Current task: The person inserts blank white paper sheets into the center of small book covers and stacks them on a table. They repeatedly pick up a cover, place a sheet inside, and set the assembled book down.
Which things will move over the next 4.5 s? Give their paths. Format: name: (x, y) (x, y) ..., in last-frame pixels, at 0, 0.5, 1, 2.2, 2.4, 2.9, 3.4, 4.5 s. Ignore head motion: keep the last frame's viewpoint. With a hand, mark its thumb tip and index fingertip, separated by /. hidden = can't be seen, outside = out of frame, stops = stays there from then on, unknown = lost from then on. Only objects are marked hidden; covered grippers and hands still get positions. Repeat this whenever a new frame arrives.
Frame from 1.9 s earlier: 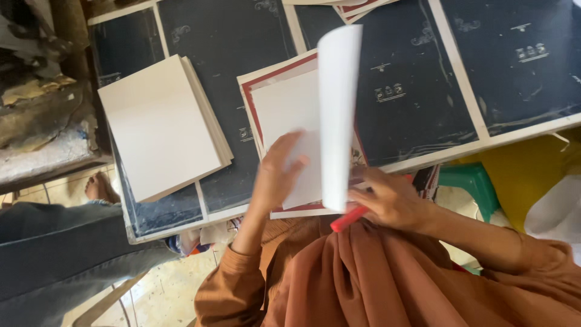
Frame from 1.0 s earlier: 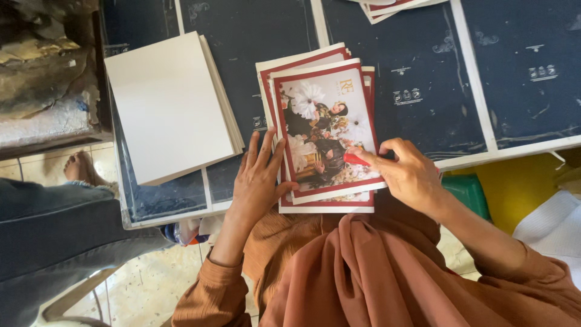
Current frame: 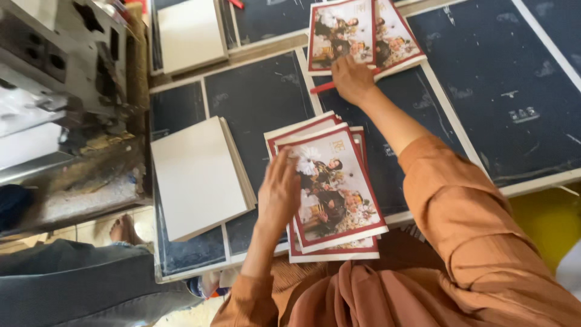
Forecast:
red stick-shaped tool: (338, 83) (331, 94) (337, 192) (511, 141) (497, 142) (381, 189) (368, 192) (402, 241)
red-bordered photo book cover: (342, 36) (325, 50) (306, 175) (340, 161) (340, 161) (340, 161) (340, 161) (366, 163)
blank white paper sheet: (199, 177) (199, 177) (199, 177) (188, 177) (188, 158) (307, 161) (312, 167) (319, 178)
left hand: (292, 180)/(298, 165) (296, 176)/(297, 163) (317, 213)/(315, 213) (174, 198)/(149, 198) (175, 201)/(164, 202) (280, 213)/(269, 196) (294, 224)/(281, 199) (305, 229)/(294, 202)
right hand: (340, 73)/(337, 67) (335, 99)/(338, 96) (317, 215)/(317, 213) (485, 144)/(495, 133) (465, 144)/(471, 136) (365, 195)/(365, 186) (363, 193)/(366, 182) (382, 245)/(399, 235)

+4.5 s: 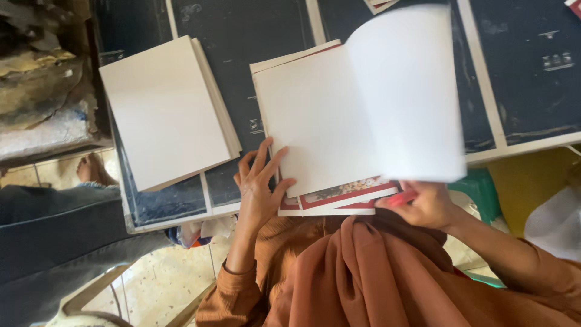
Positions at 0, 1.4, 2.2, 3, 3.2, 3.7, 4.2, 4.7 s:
red stick-shaped tool: (401, 198) (386, 4) outside (561, 133) (534, 141) (382, 171) (374, 143) (368, 141)
red-bordered photo book cover: (386, 109) (326, 127) (326, 127) (326, 127) (326, 127) hidden hidden hidden
red-bordered photo book cover: hidden outside outside (390, 91) stops
blank white paper sheet: (165, 113) (165, 113) (165, 113) (165, 113) (170, 113) (288, 98) (299, 116) (304, 121)
left hand: (296, 180)/(286, 149) (288, 177)/(283, 146) (279, 138)/(275, 102) (222, 146)/(168, 132) (165, 135)/(110, 142) (252, 178)/(221, 153) (282, 183)/(269, 158) (281, 181)/(271, 157)
right hand: (378, 201)/(398, 191) outside outside (509, 130)/(523, 116) (494, 135)/(509, 122) (360, 173)/(365, 145) (356, 149)/(365, 127) (354, 149)/(365, 126)

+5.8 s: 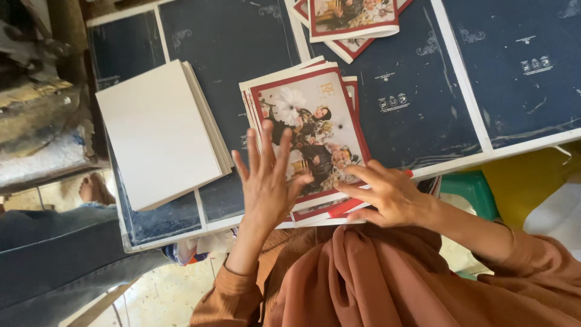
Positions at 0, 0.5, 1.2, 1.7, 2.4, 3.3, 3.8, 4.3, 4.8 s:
red stick-shaped tool: (365, 197) (342, 53) (345, 165) (344, 163) (488, 132) (366, 158) (375, 144) (348, 145) (387, 177)
red-bordered photo book cover: (353, 17) (351, 2) (273, 124) (300, 129) (342, 119) (370, 92) (370, 92) (370, 92) (359, 107)
blank white paper sheet: (159, 134) (159, 134) (159, 134) (159, 134) (159, 134) (244, 91) (289, 105) (289, 119) (298, 130)
left hand: (312, 176)/(285, 130) (308, 174)/(290, 137) (305, 172)/(308, 172) (303, 192)/(313, 197) (255, 193)/(254, 194) (242, 184)/(216, 163) (271, 183)/(253, 161) (273, 184)/(265, 159) (279, 185)/(268, 159)
right hand: (347, 216)/(339, 187) (326, 56)/(324, 38) (313, 183)/(315, 176) (318, 189)/(316, 190) (465, 131)/(464, 123) (345, 167)/(346, 145) (348, 158)/(361, 156) (341, 154)/(350, 130) (367, 185)/(375, 173)

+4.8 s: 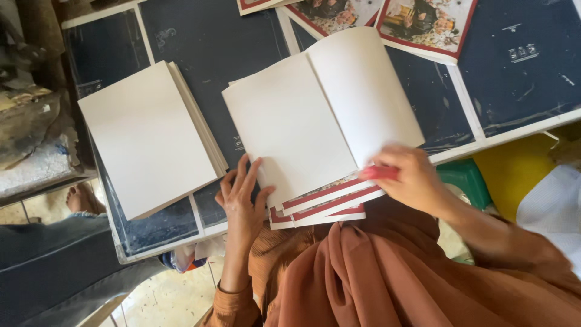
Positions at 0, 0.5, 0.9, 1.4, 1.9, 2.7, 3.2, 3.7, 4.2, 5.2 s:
red stick-shaped tool: (381, 173) (369, 198) (360, 188) (349, 150) (317, 15) (346, 180) (338, 172) (332, 187) (472, 118) (492, 124)
red-bordered photo book cover: (350, 104) (375, 105) (306, 132) (335, 99) (335, 99) (335, 99) (335, 99) (335, 99) hidden hidden
red-bordered photo book cover: (263, 5) (263, 5) (263, 5) (263, 5) (263, 5) (264, 146) (326, 113) (338, 123) (360, 110) (361, 110)
blank white paper sheet: (289, 130) (301, 135) hidden hidden hidden hidden hidden hidden hidden hidden
blank white paper sheet: (148, 139) (148, 139) (148, 139) (148, 139) (148, 139) (148, 139) (148, 139) (148, 139) (148, 139) (129, 134)
left hand: (273, 187)/(260, 161) (287, 186)/(272, 156) (291, 192)/(250, 146) (287, 191)/(273, 158) (281, 188)/(272, 156) (281, 193)/(279, 185) (300, 208)/(303, 196) (307, 209)/(303, 213) (267, 200)/(266, 203) (140, 169)/(86, 181)
right hand: (362, 182)/(369, 169) (365, 199)/(370, 175) (343, 205)/(335, 172) (356, 153)/(345, 144) (322, 6)/outside (318, 202)/(319, 190) (316, 194)/(313, 202) (311, 220)/(321, 215) (445, 118)/(443, 121) (462, 125)/(468, 124)

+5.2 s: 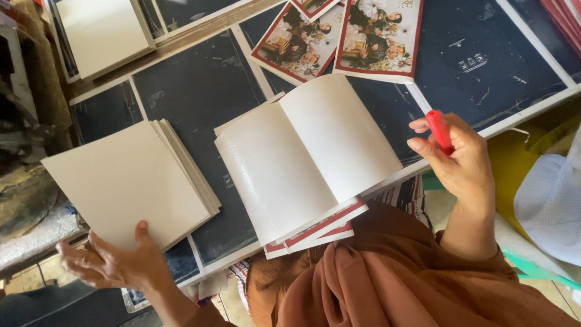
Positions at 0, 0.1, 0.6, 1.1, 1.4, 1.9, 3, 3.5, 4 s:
red stick-shaped tool: (440, 133) (437, 138) (343, 187) (328, 183) (341, 183) (384, 213) (343, 142) (345, 78) (341, 71)
red-bordered photo book cover: (309, 153) (309, 153) (309, 153) (309, 153) (309, 153) (309, 153) (282, 164) (290, 165) (290, 165)
red-bordered photo book cover: hidden hidden hidden hidden hidden hidden hidden (303, 47) (305, 20)
blank white paper sheet: (127, 186) (121, 188) (250, 152) (265, 160) (266, 164) (279, 167) hidden hidden hidden
left hand: (139, 217)/(91, 234) (132, 231)/(96, 236) (241, 231)/(204, 216) (261, 228)/(239, 200) (262, 228)/(242, 200) (270, 225)/(252, 196) (277, 219)/(257, 188) (276, 216)/(259, 187) (273, 215)/(277, 199)
right hand: (414, 138)/(421, 135) (406, 143)/(416, 146) (320, 195)/(327, 189) (316, 188)/(321, 167) (318, 189)/(323, 167) (367, 224)/(361, 215) (318, 145)/(306, 142) (318, 88)/(318, 60) (328, 62)/(322, 59)

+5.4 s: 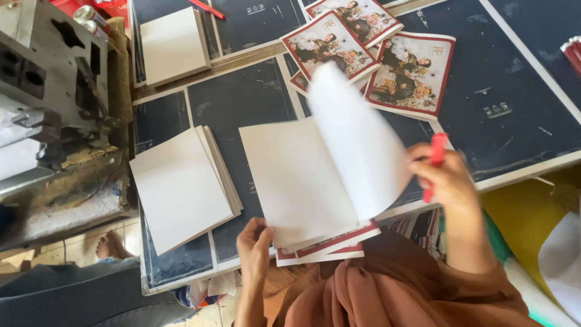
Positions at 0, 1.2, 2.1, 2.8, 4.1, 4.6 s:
red stick-shaped tool: (434, 166) (373, 197) (379, 206) (393, 240) (332, 108) (332, 120)
red-bordered photo book cover: (327, 163) (365, 142) (365, 142) (360, 149) (317, 181) (317, 181)
red-bordered photo book cover: (329, 45) (329, 45) (329, 45) (329, 45) (309, 65) (295, 82)
blank white paper sheet: (181, 190) (282, 156) (300, 175) (307, 173) hidden hidden
left hand: (271, 230)/(272, 234) (266, 222)/(244, 203) (287, 230)/(278, 207) (330, 213)/(328, 185) (302, 236)/(288, 189) (286, 211)/(281, 187)
right hand: (410, 167)/(406, 163) (347, 199)/(347, 179) (362, 203)/(359, 188) (380, 248)/(385, 232) (304, 118)/(312, 91) (319, 120)/(317, 119)

